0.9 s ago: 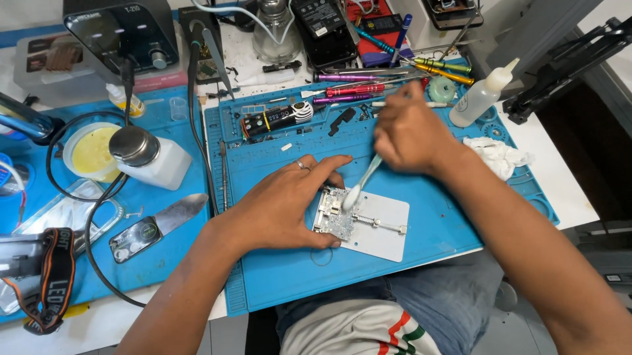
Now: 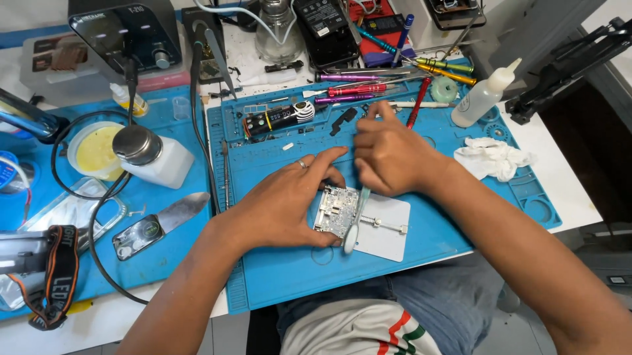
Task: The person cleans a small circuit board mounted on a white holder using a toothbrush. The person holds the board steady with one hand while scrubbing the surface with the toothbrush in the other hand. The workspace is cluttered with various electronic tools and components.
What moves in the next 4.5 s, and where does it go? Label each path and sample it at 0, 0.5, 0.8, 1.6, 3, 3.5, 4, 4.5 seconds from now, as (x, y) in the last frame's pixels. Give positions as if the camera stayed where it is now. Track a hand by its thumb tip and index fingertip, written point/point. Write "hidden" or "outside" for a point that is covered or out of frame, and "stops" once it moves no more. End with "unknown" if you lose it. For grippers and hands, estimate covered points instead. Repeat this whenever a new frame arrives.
pale green and white toothbrush: (365, 193) (366, 185) (375, 172) (379, 158) (373, 167) (363, 191) (368, 171) (372, 150)
left hand: (335, 244)/(348, 151) (335, 247)/(347, 158) stops
right hand: (355, 162)/(373, 165) (359, 156)/(375, 160) (371, 145)/(388, 154) (383, 128)/(398, 143) (372, 139)/(387, 154) (354, 161)/(375, 166) (366, 143)/(382, 158) (374, 125)/(393, 136)

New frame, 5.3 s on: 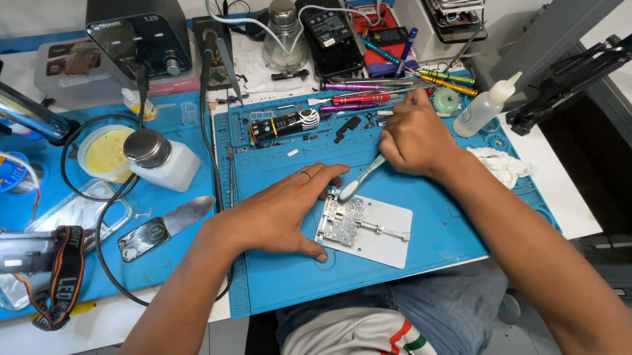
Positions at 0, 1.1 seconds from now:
pale green and white toothbrush: (380, 160) (370, 170)
right hand: (382, 137)/(403, 148) (372, 144)/(387, 163)

